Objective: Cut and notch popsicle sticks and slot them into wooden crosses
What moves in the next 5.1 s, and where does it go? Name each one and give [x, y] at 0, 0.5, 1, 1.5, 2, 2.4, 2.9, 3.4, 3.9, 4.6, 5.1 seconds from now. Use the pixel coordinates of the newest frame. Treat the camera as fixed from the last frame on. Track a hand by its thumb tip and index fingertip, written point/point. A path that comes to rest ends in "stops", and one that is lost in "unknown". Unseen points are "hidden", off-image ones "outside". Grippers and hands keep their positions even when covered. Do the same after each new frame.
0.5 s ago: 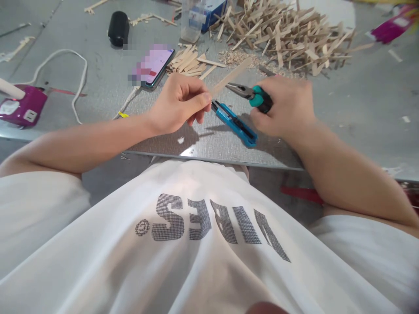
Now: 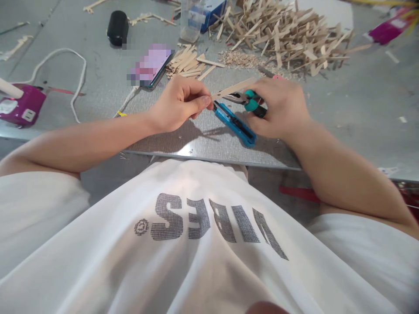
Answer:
notched wooden popsicle stick: [234, 88] [230, 95] [226, 68] [225, 71] [210, 50] [214, 58] [226, 99] [223, 108] [223, 105] [227, 112] [233, 109]
teal and black needle-nose pliers: [249, 102] [249, 105] [245, 101] [267, 79] [243, 97] [245, 93] [247, 100] [242, 108] [245, 107] [248, 111] [251, 107]
left hand: [210, 101]/[209, 111] [209, 97]/[208, 108] [217, 94]/[208, 105] [216, 94]/[204, 104] [205, 74]/[196, 88] [201, 82]/[200, 93] [210, 101]/[208, 107] [210, 103]/[207, 109] [207, 100]/[202, 109] [224, 111]/[208, 114] [226, 107]/[210, 112]
right hand: [245, 117]/[244, 105] [244, 120]/[249, 114] [240, 118]/[244, 114] [257, 97]/[268, 94] [240, 110]/[240, 96] [244, 109]/[242, 94] [240, 112]/[239, 104] [243, 123]/[233, 115] [235, 120]/[240, 115] [245, 123]/[237, 117] [244, 117]/[238, 113]

